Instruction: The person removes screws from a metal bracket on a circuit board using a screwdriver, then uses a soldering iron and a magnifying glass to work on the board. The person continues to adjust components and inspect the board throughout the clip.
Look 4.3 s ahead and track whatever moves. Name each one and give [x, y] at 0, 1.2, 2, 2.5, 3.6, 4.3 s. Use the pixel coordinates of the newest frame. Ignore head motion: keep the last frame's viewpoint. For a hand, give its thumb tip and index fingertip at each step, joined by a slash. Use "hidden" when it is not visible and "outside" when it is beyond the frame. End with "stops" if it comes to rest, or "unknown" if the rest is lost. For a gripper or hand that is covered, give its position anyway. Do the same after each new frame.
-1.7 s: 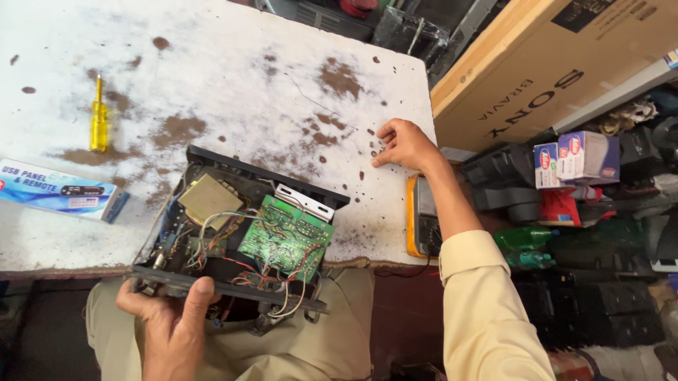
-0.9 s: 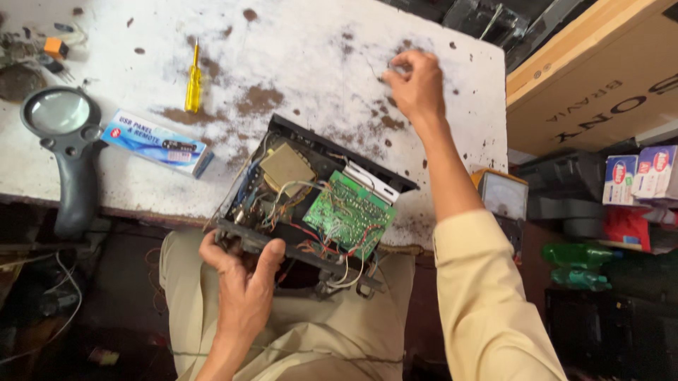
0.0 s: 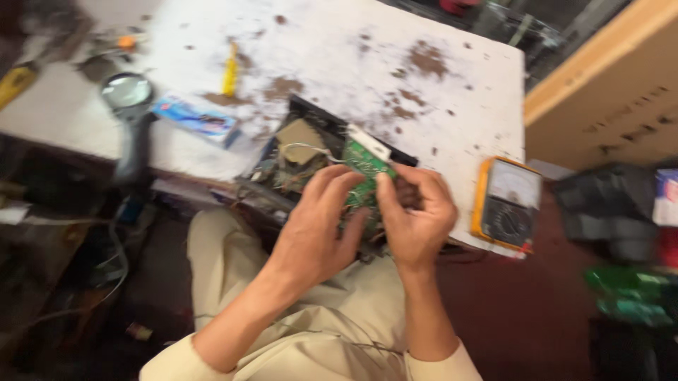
yellow screwdriver: [230, 72] [228, 47] [455, 182] [461, 207] [430, 218] [428, 231]
circuit board with metal bracket: [366, 169] [344, 181] [348, 177] [346, 181] stops
left hand: [360, 214]/[356, 179] [236, 77]/[231, 63] [362, 168]/[327, 143] [332, 185]/[326, 152] [325, 172]/[333, 158] [312, 167]/[324, 157]
right hand: [384, 178]/[395, 169] [332, 208]/[352, 179] [432, 174]/[443, 159] [438, 204]/[478, 189] [419, 221]/[416, 200] [414, 233]/[415, 213]

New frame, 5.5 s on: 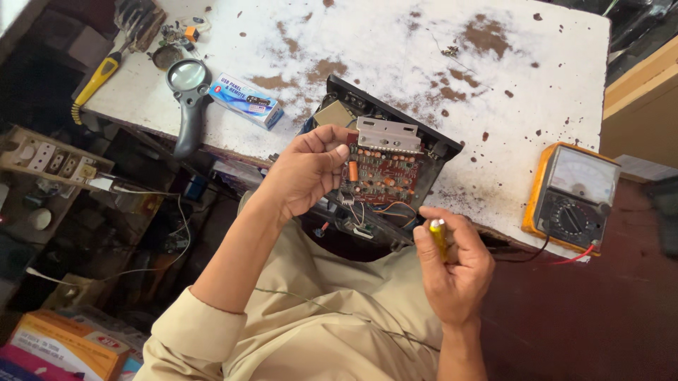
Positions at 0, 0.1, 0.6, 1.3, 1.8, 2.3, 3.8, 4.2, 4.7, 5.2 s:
yellow screwdriver: [439, 237] [440, 247] [390, 235] [439, 221] [424, 232] [420, 230] [416, 232] stops
left hand: [344, 148]/[355, 140] [346, 146]/[358, 138] [369, 147]/[374, 137] [354, 166]/[369, 154] [319, 215]/[325, 210] [310, 222]/[312, 219] stops
right hand: [421, 229]/[426, 213] [414, 228]/[420, 214] [361, 213]/[386, 186] [414, 202]/[412, 190] [411, 208]/[410, 193] [407, 208]/[406, 195] [405, 209]/[406, 196] stops

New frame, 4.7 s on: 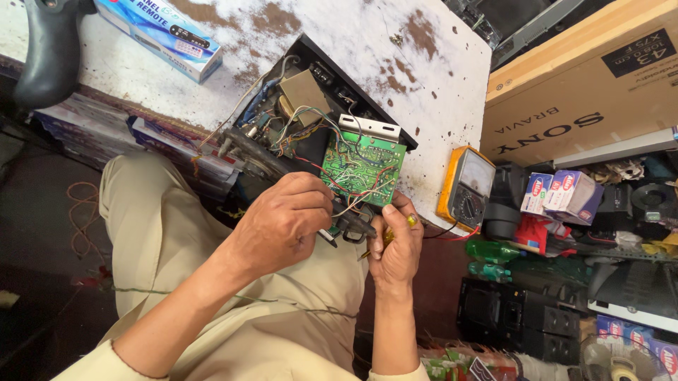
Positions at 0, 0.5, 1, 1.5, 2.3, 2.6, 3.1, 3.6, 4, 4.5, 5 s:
yellow screwdriver: [398, 230] [397, 229] [394, 229] [396, 230] [372, 231] [315, 235] [316, 245] [311, 245] [306, 244] [308, 238] [309, 238]
circuit board with metal bracket: [363, 162] [362, 161] [360, 162] [362, 161] [336, 159] [292, 156] [272, 157] [271, 156] [273, 155] [274, 148] [270, 145]
left hand: [312, 227]/[321, 228] [311, 226]/[319, 227] [308, 227]/[315, 226] [309, 227]/[318, 226] [341, 163]/[309, 110] [292, 150]/[294, 110] [237, 166]/[272, 109] [234, 161]/[267, 108] [233, 160]/[273, 107] [232, 150]/[275, 102] [228, 142]/[272, 98]
right hand: [391, 208]/[385, 194] [389, 207]/[383, 192] [386, 207]/[382, 193] [388, 208]/[382, 195] [347, 204]/[356, 186] [282, 215]/[308, 181] [292, 218]/[299, 208] [287, 216]/[295, 206] [281, 217]/[289, 207] [284, 210]/[290, 202] [284, 212]/[291, 204]

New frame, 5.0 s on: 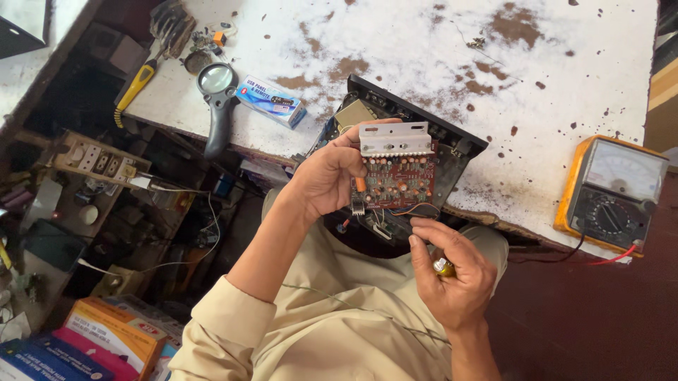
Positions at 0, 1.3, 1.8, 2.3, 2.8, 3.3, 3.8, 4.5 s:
yellow screwdriver: [444, 268] [427, 261] [497, 230] [547, 241] [559, 250] [549, 252] [529, 256] [432, 264]
circuit board with metal bracket: [396, 170] [400, 171] [445, 175] [475, 181] [485, 182] [485, 180] [474, 182] [414, 192]
left hand: [356, 172]/[396, 125] [384, 168]/[398, 127] [432, 170]/[434, 124] [445, 195]/[466, 167] [465, 176]/[456, 175] [486, 189]/[481, 177] [466, 179]/[454, 165] [405, 160]/[409, 168]
right hand: [414, 237]/[420, 228] [393, 241]/[417, 207] [461, 211]/[465, 195] [510, 218]/[506, 200] [516, 224]/[517, 204] [506, 225]/[509, 205] [493, 230]/[496, 208] [401, 249]/[419, 212]

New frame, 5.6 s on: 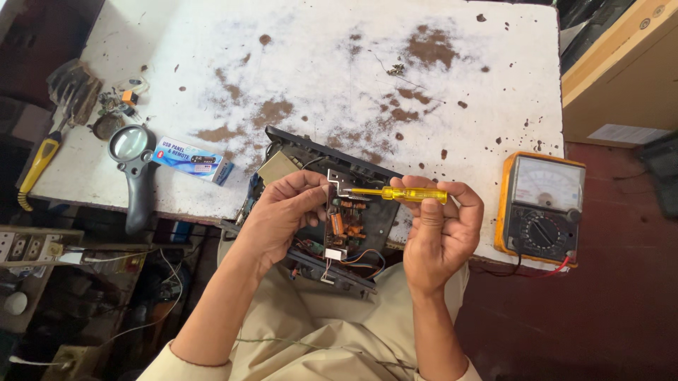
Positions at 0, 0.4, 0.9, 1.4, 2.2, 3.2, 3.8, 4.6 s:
yellow screwdriver: [403, 194] [404, 191] [401, 187] [412, 175] [415, 167] [421, 155] [449, 155] [432, 207]
circuit board with metal bracket: [344, 215] [346, 212] [348, 212] [354, 205] [359, 192] [376, 191] [381, 189] [379, 228]
left hand: [325, 187]/[332, 189] [328, 185]/[334, 187] [333, 185]/[337, 186] [339, 178]/[342, 181] [343, 163]/[348, 168] [368, 162]/[374, 166] [363, 165]/[362, 168] [387, 178]/[391, 177]
right hand: [432, 197]/[443, 184] [422, 194]/[443, 182] [417, 187]/[436, 178] [435, 180]/[454, 154] [424, 167]/[453, 138] [384, 161]/[392, 171] [418, 151]/[417, 155] [400, 182]/[408, 180]

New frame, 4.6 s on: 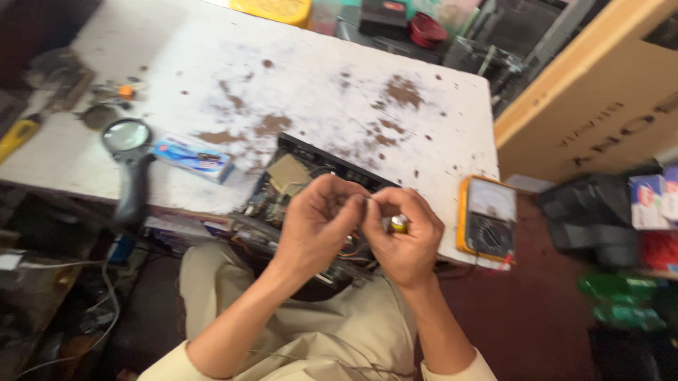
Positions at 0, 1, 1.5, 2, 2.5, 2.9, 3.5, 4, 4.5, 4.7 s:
yellow screwdriver: [398, 224] hidden hidden hidden [419, 141] [452, 174] [393, 215] [388, 229] [395, 222] [395, 220]
circuit board with metal bracket: [351, 243] [351, 243] [351, 243] [351, 243] [351, 243] [345, 219] [330, 229] stops
left hand: [360, 199]/[363, 199] [384, 190]/[385, 190] [386, 202]/[394, 197] [381, 198]/[384, 187] [317, 212]/[320, 206] [336, 207]/[344, 219] [322, 205]/[330, 216] [304, 223]/[308, 219] [306, 214]/[320, 208] [318, 212]/[327, 208]

